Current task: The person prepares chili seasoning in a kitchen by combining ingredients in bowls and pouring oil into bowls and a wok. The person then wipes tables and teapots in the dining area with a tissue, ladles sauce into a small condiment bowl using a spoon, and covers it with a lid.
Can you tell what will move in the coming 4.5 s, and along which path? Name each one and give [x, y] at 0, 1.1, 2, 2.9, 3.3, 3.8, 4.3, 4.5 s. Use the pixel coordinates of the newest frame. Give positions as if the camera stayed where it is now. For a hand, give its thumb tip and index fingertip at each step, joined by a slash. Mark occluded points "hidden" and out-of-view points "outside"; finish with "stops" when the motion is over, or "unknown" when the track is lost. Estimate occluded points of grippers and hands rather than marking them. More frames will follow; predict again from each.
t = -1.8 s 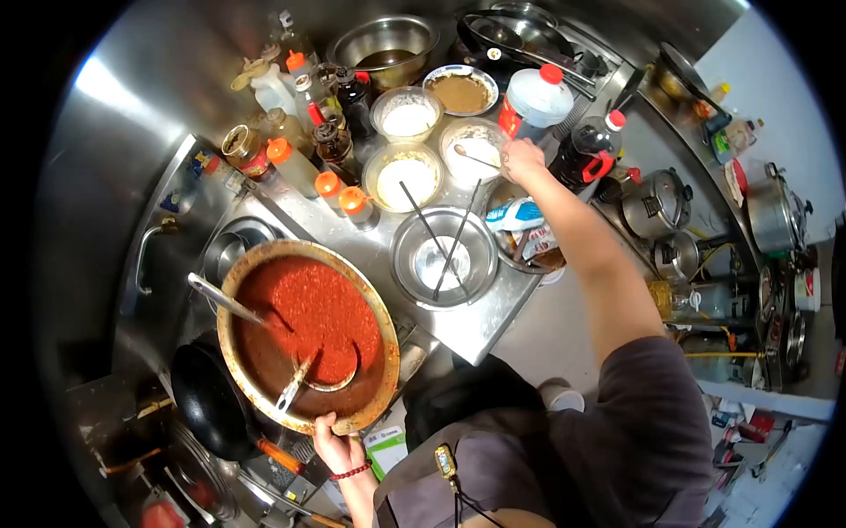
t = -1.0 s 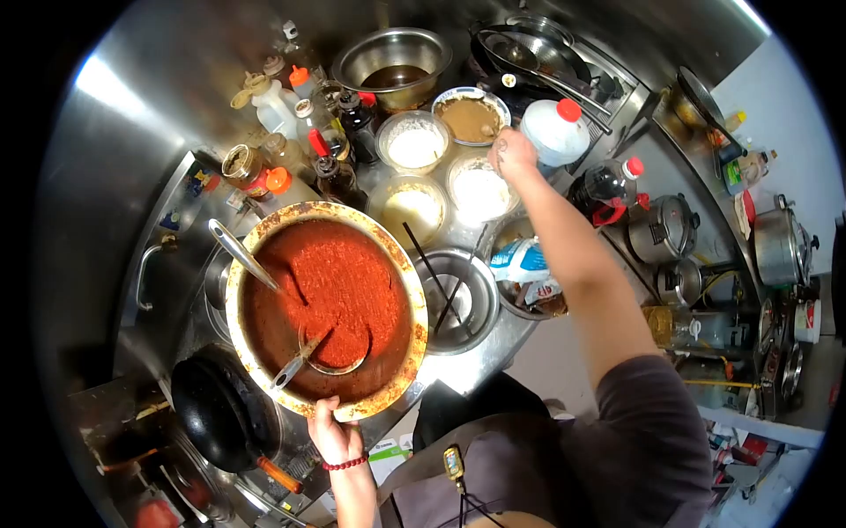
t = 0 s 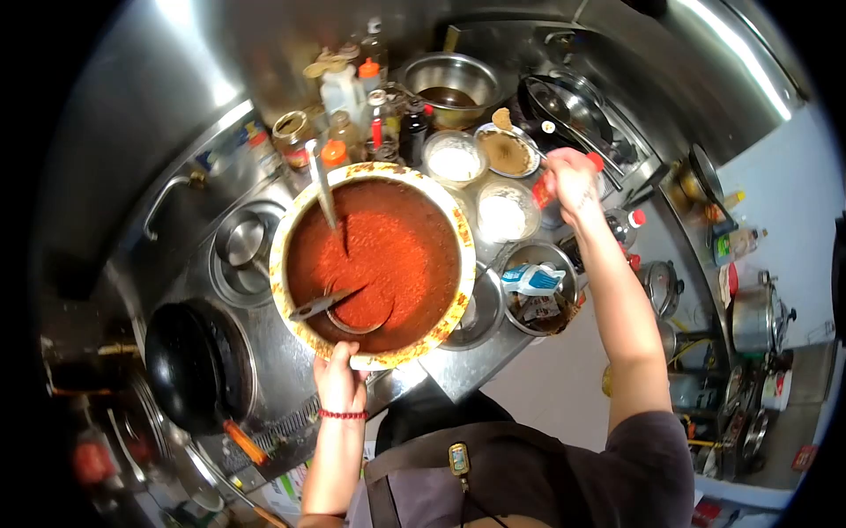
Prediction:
enamel basin of red chili: [373, 264] [305, 360] [308, 353] stops
steel oil basin: [448, 87] [448, 87] [464, 83] [476, 21] [292, 80] [148, 322] [157, 356] [149, 359]
small metal seasoning spoon: [520, 136] [515, 214] [515, 214] [515, 214] hidden hidden hidden hidden
black wok with orange handle: [185, 367] [185, 367] [185, 367] [185, 367] [185, 367] [187, 383] [203, 400] [202, 399]
left hand: [351, 345]/[340, 333] [330, 407]/[326, 403] [367, 413]/[352, 410] [387, 452]/[376, 447] [357, 492]/[350, 486] [245, 467]/[250, 460] [228, 491]/[231, 487] [231, 489]/[232, 482]
right hand: [548, 161]/[543, 165] [534, 204]/[548, 177] [475, 100]/[474, 113] [521, 52]/[523, 60] [377, 41]/[386, 42] [129, 288]/[141, 274] [166, 328]/[175, 313] [140, 327]/[145, 309]

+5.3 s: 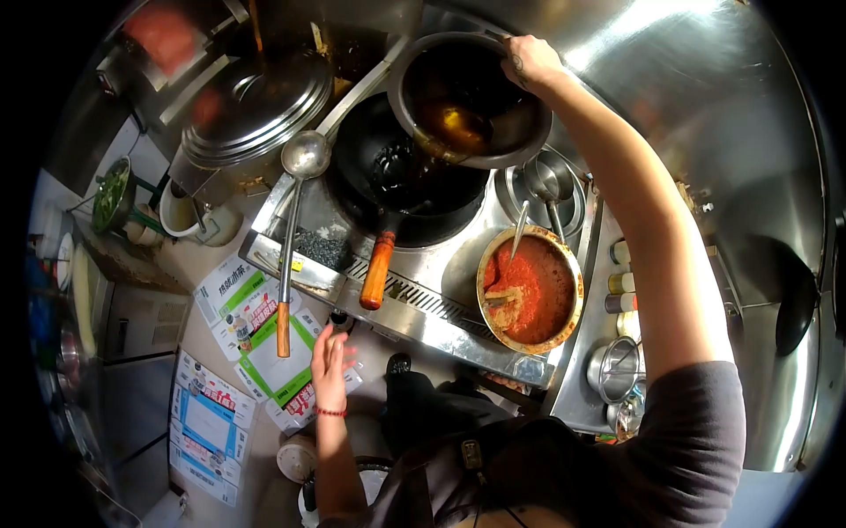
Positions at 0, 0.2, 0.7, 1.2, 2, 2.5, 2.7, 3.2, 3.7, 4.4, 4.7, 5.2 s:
steel oil basin: [469, 100] [472, 93] [497, 54] [528, 24] [550, 24] [567, 12] [556, 1] [480, 94] [665, 222] [638, 508] [609, 513] [578, 483]
left hand: [337, 343]/[332, 326] [339, 387]/[331, 375] [361, 407]/[344, 388] [374, 408]/[364, 394] [366, 413]/[359, 413] [360, 409]/[355, 408] [360, 409]/[355, 409] [349, 453]/[341, 449] [556, 411]/[559, 388] [626, 516]/[620, 508] [591, 511]/[587, 510] [561, 493]/[558, 492]
right hand: [513, 58]/[511, 56] [515, 51]/[501, 30] [577, 32]/outside outside outside unknown

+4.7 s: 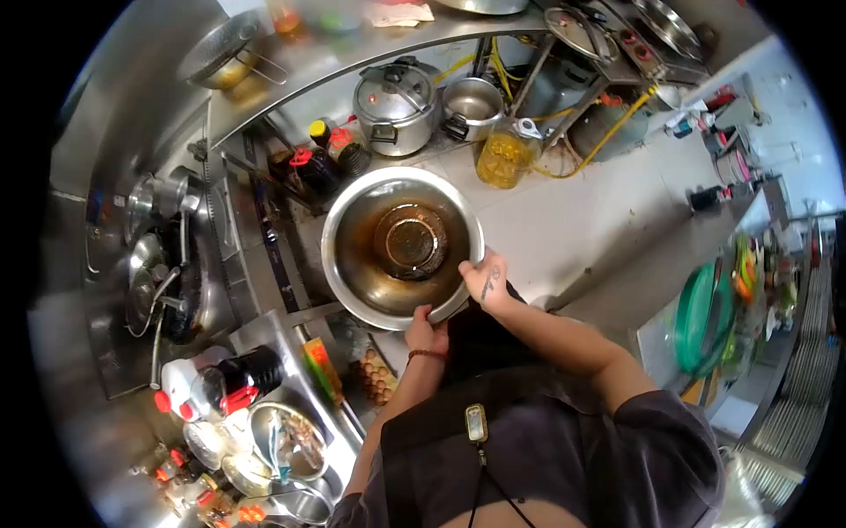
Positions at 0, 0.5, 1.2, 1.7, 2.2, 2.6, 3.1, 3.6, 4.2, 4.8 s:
steel oil basin: [403, 248] [396, 217] [388, 224] [384, 232] stops
large plastic oil jug: [508, 152] [508, 152] [496, 155] [479, 178] [467, 245] [445, 289] [445, 296] [440, 288] stops
left hand: [423, 303]/[425, 302] [426, 250]/[428, 249] [408, 244]/[408, 245] [451, 228]/[450, 231] [453, 313]/[458, 304] [457, 347]/[465, 338] [462, 350]/[470, 336] [455, 338]/[465, 326] [463, 333]/[476, 325] [461, 331]/[471, 322]
right hand: [463, 261]/[470, 254] [527, 151]/[529, 140] [525, 143]/[526, 140] [524, 161]/[528, 152] [474, 205]/[471, 195] [423, 264]/[420, 251] [411, 274]/[413, 261] [404, 265]/[409, 255] [402, 265]/[403, 254] [401, 264]/[401, 254]

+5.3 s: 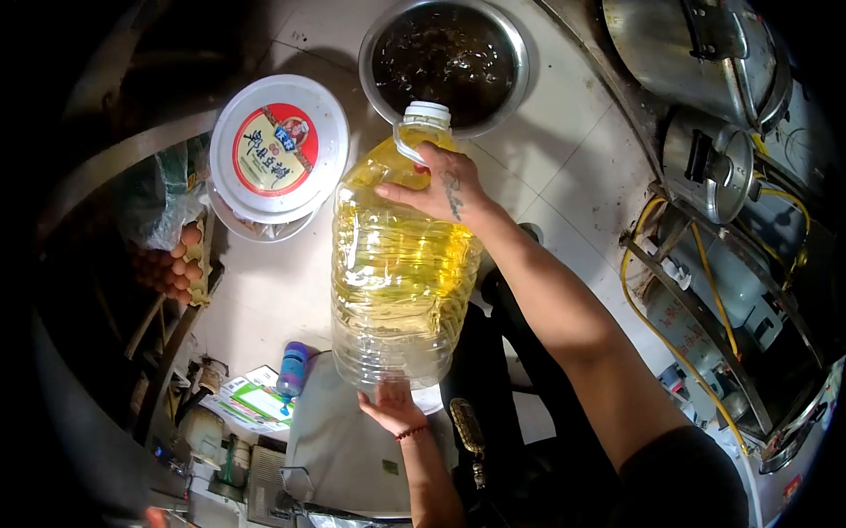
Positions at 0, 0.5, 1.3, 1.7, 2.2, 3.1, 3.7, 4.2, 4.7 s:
large plastic oil jug: [403, 257] [404, 256] [409, 267] [410, 267] [404, 265] [416, 241] [635, 271] [658, 247] [658, 246]
left hand: [357, 396]/[382, 374] [358, 394]/[385, 370] [364, 410]/[389, 386] [365, 410]/[389, 384] [358, 406]/[380, 383] [367, 372]/[388, 338] [445, 255]/[427, 245] [420, 214]/[398, 194] [402, 144]/[397, 141]
right hand: [384, 196]/[412, 155] [382, 197]/[410, 154] [392, 196]/[418, 153] [392, 196]/[418, 157] [386, 200]/[419, 160] [488, 396]/[516, 349] [679, 417]/[692, 412] [706, 332]/[719, 320] [464, 119]/[463, 128]

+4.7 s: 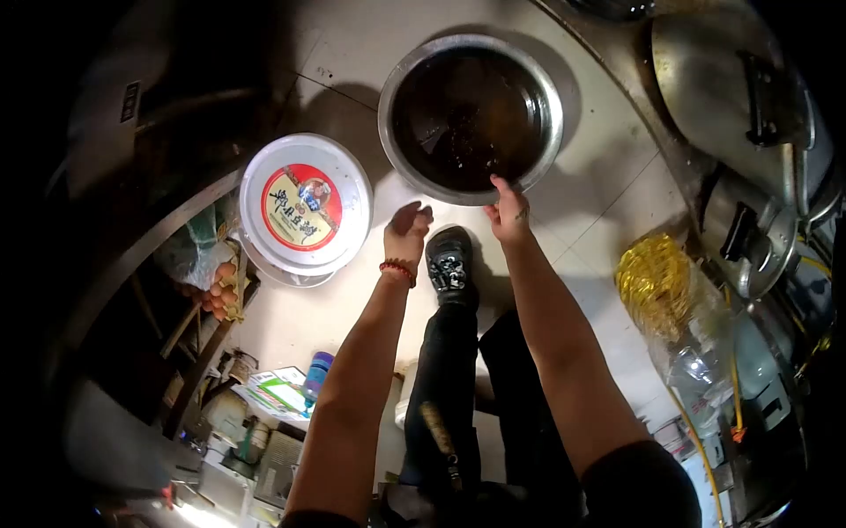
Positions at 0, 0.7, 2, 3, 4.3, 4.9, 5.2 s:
steel oil basin: [471, 119] [502, 132] hidden hidden hidden hidden hidden
large plastic oil jug: [677, 323] [677, 323] hidden hidden hidden [695, 349] [684, 336]
left hand: [424, 211]/[422, 202] [434, 212]/[428, 204] outside unknown
right hand: [492, 181]/[493, 186] [545, 223]/[550, 225] unknown

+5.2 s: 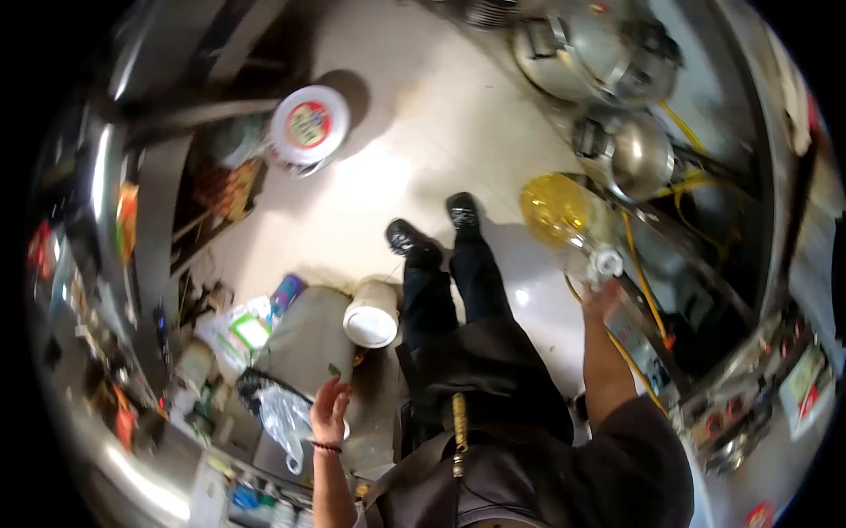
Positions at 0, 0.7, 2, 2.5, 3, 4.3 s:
large plastic oil jug: [568, 222] [470, 273] [152, 476] [137, 460] [129, 441] [124, 465]
left hand: [346, 395]/[338, 380] [365, 427]/[358, 414] [225, 514]/[218, 494] [187, 512]/[185, 498] [160, 494]/[162, 484] [170, 486]/[166, 470]
right hand: [603, 282]/[604, 279] [501, 305]/[515, 293] [124, 495]/[118, 485] [111, 457]/[108, 448] [107, 427]/[106, 419] [103, 489]/[100, 483]

